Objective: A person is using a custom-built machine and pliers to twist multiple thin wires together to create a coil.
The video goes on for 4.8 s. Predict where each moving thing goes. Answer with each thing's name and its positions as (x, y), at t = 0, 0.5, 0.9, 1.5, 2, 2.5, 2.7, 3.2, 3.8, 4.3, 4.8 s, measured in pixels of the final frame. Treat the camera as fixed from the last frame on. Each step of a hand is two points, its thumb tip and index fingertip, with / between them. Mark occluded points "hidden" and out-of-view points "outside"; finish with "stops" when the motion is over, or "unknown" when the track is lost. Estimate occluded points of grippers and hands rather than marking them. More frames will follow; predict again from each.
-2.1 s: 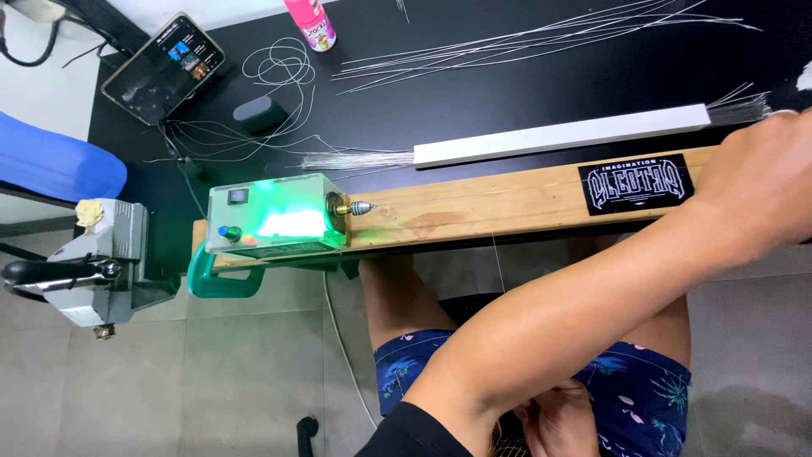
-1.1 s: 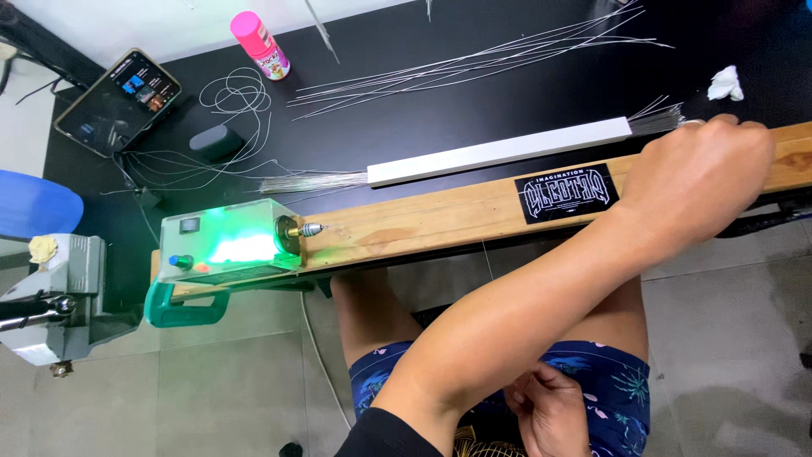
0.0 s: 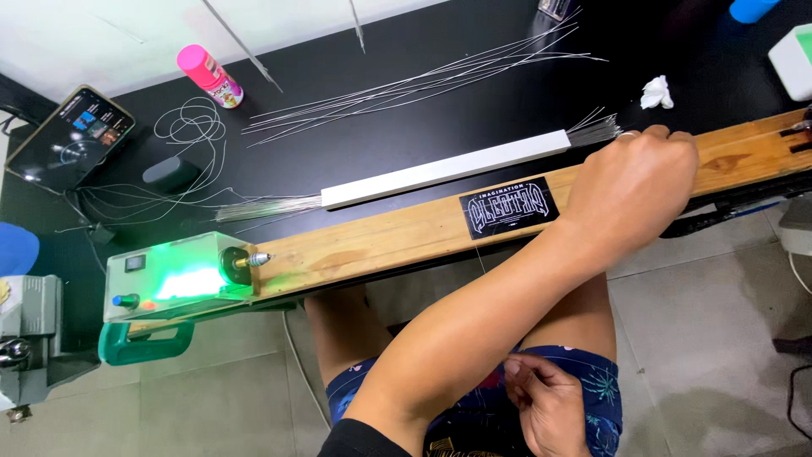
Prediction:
fine wrapping wire: hidden hidden hidden hidden hidden hidden hidden (572, 284) (587, 278) (602, 273) (613, 271)
left hand: (659, 163)/(666, 168) (664, 165)/(672, 169) (669, 164)/(678, 169) (673, 166)/(686, 172) (681, 167)/(693, 168) (690, 167)/(705, 168) (743, 152)/(714, 159) (572, 196)/(573, 181) (611, 182)/(608, 178) (630, 179)/(628, 175) (653, 174)/(649, 171)
right hand: (514, 363)/(508, 359) (526, 357)/(520, 352) (534, 354)/(527, 350) (551, 349)/(543, 344) (563, 342)/(556, 337) (575, 339)/(568, 334) (579, 340)/(573, 334) (593, 339)/(588, 333) (609, 336)/(604, 329) (623, 331)/(620, 323) (636, 325)/(632, 317)

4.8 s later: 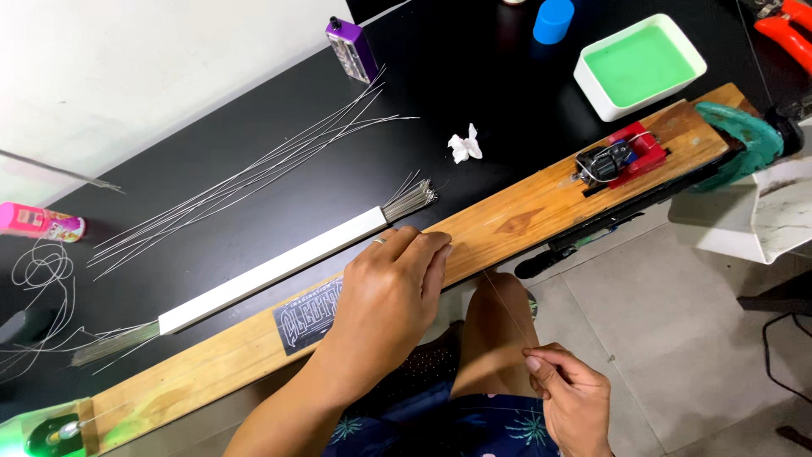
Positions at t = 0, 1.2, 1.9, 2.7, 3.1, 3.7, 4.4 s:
black-handled flat pliers: (543, 261) (543, 261) (543, 261) (543, 261) (543, 261) (552, 267) (444, 381)
long wrapped coil wire: (343, 298) (357, 288) (363, 278) (366, 277) (372, 278) (378, 279) (378, 279)
fine wrapping wire: (502, 305) (534, 294) hidden hidden hidden hidden hidden
left hand: (444, 250)/(444, 244) (507, 219)/(504, 219) (533, 205)/(528, 209) (534, 205)/(531, 205) (392, 287)/(394, 270) (102, 448)/(78, 427) (86, 422)/(85, 431)
right hand: (530, 359)/(526, 352) (563, 342)/(559, 333) (579, 331)/(572, 325) (591, 330)/(584, 323) (606, 308)/(597, 298) (564, 278)/(590, 247) (463, 396)/(447, 364)

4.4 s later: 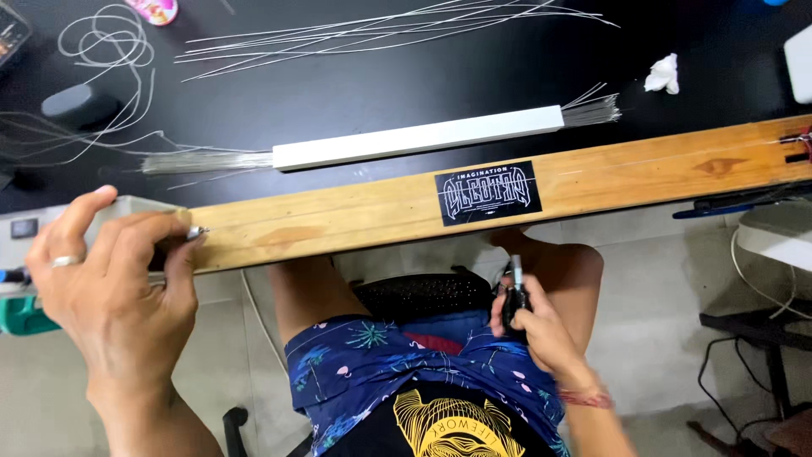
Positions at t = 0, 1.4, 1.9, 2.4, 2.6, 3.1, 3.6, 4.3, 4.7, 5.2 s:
black-handled flat pliers: (515, 298) (581, 190) (578, 192) (577, 192) (575, 192) (492, 218) (404, 211) (406, 211) (498, 232) (762, 230)
long wrapped coil wire: (488, 185) (488, 185) (488, 185) (488, 185) (488, 185) (488, 185) (488, 185) (488, 185) (498, 189) (510, 194)
left hand: (175, 226)/(179, 233) (187, 237)/(183, 234) (186, 233)/(188, 218) (197, 230)/(178, 232) (183, 210)/(183, 201) (196, 218)/(191, 210) (177, 207)/(182, 220) (160, 216)/(177, 208) (185, 226)/(177, 223) (588, 163)/(590, 144)
right hand: (515, 319)/(504, 287) (583, 224)/(557, 168) (582, 224)/(557, 168) (581, 224)/(555, 171) (578, 222)/(554, 168) (526, 250)/(501, 201) (459, 243)/(432, 197) (466, 237)/(441, 188) (501, 270)/(477, 211) (675, 263)/(658, 216)

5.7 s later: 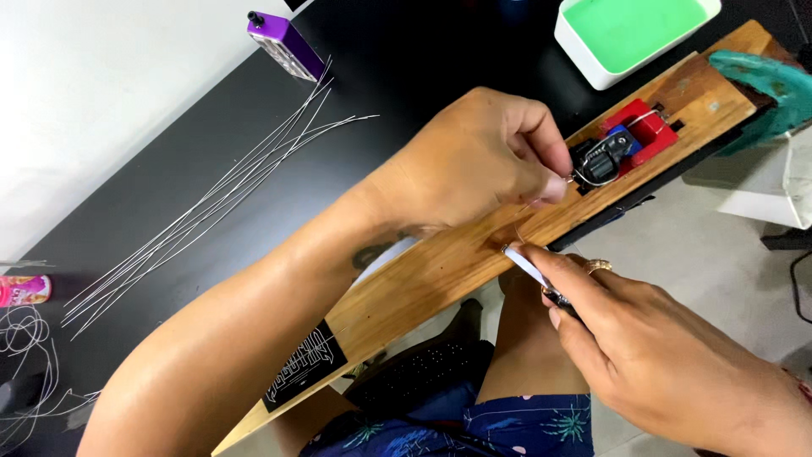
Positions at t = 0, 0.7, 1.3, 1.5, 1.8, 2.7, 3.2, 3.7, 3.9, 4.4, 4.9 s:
black-handled flat pliers: (543, 282) (539, 253) (539, 253) (537, 248) (544, 271) (553, 269) (540, 256) (536, 261) (544, 269) (552, 244) (550, 238)
long wrapped coil wire: (412, 282) (433, 267) (452, 255) (458, 251) (434, 267) hidden hidden hidden hidden (342, 303) (342, 303)
red and black swivel holder: (618, 147) (616, 147) (615, 147) (613, 147) (613, 147) (618, 152) (618, 152) (621, 151) (618, 150) (620, 129) (620, 129)
left hand: (564, 188)/(561, 179) (562, 196)/(553, 192) (553, 193)/(550, 205) (555, 190)/(555, 196) (552, 191)/(554, 184) (542, 192)/(552, 178) (555, 187)/(549, 202) (568, 199)/(550, 198) (568, 192)/(551, 197) (61, 431)/(58, 395) outside
right hand: (554, 322)/(514, 244) (542, 288)/(518, 231) (549, 290)/(525, 220) (546, 289)/(521, 219) (557, 308)/(516, 239) (555, 289)/(533, 264) (548, 291)/(526, 231) (543, 299)/(521, 237) (556, 307)/(518, 233) (539, 239)/(573, 220) (601, 220)/(603, 213)

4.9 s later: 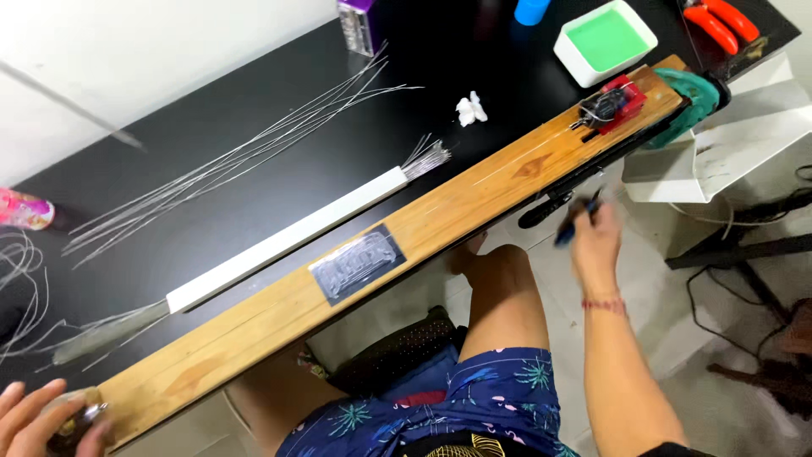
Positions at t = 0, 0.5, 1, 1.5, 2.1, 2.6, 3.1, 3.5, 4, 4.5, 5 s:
blue-handled wire cutters: (577, 221) (261, 404) (196, 389) (198, 385) (192, 390) (178, 423) (734, 179) (637, 207) (746, 197) (607, 193) (622, 177)
long wrapped coil wire: (362, 256) (362, 256) (362, 256) (377, 267) (383, 278) (378, 271) (354, 288) (368, 274) (379, 280) (379, 278) (384, 272)
left hand: (103, 418)/(74, 403) (34, 427)/(77, 406) (4, 451)/(64, 408) (8, 448)/(62, 412) (15, 444)/(66, 417) (60, 406)/(86, 405) (166, 413)/(122, 388) (597, 159)/(590, 131) (593, 153)/(596, 153) (593, 152)/(593, 154) (597, 147)/(598, 151)
right hand: (578, 207)/(579, 202) (261, 423)/(239, 380) (197, 415)/(190, 377) (200, 408)/(190, 372) (197, 414)/(184, 375) (169, 425)/(158, 427) (726, 186)/(715, 183) (629, 208)/(607, 207) (731, 196)/(732, 161) (624, 218)/(597, 180) (628, 195)/(606, 160)

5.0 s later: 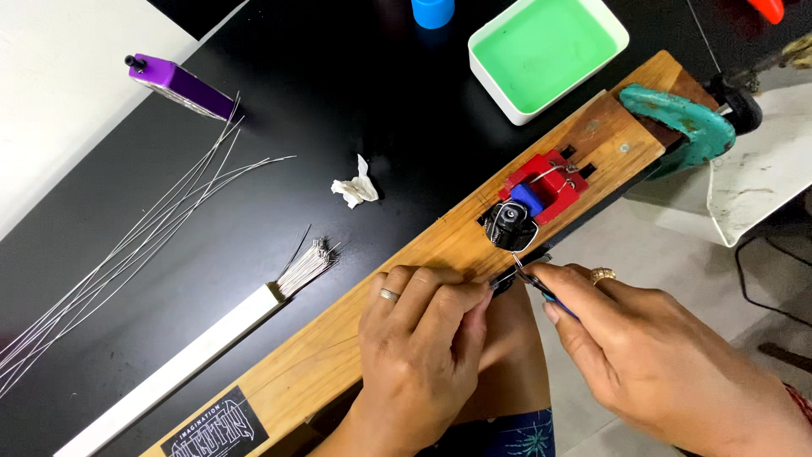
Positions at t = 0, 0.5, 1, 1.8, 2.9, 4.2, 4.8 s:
blue-handled wire cutters: (544, 292) (556, 293) (426, 157) (529, 379) (520, 291) (787, 451) outside
long wrapped coil wire: (311, 371) (301, 372) (207, 304) hidden hidden hidden hidden
red and black swivel holder: (529, 203) (529, 203) (529, 203) (529, 203) (523, 202) (522, 191) (526, 183)
left hand: (479, 287)/(479, 296) (472, 317)/(468, 316) (20, 418)/(26, 409) (464, 282)/(451, 289) (512, 259)/(459, 276) (507, 269)/(453, 282) unknown
right hand: (553, 320)/(522, 265) (512, 304)/(520, 286) (385, 144)/(394, 100) (493, 374)/(498, 363) (497, 311)/(535, 250) outside/(713, 450) outside

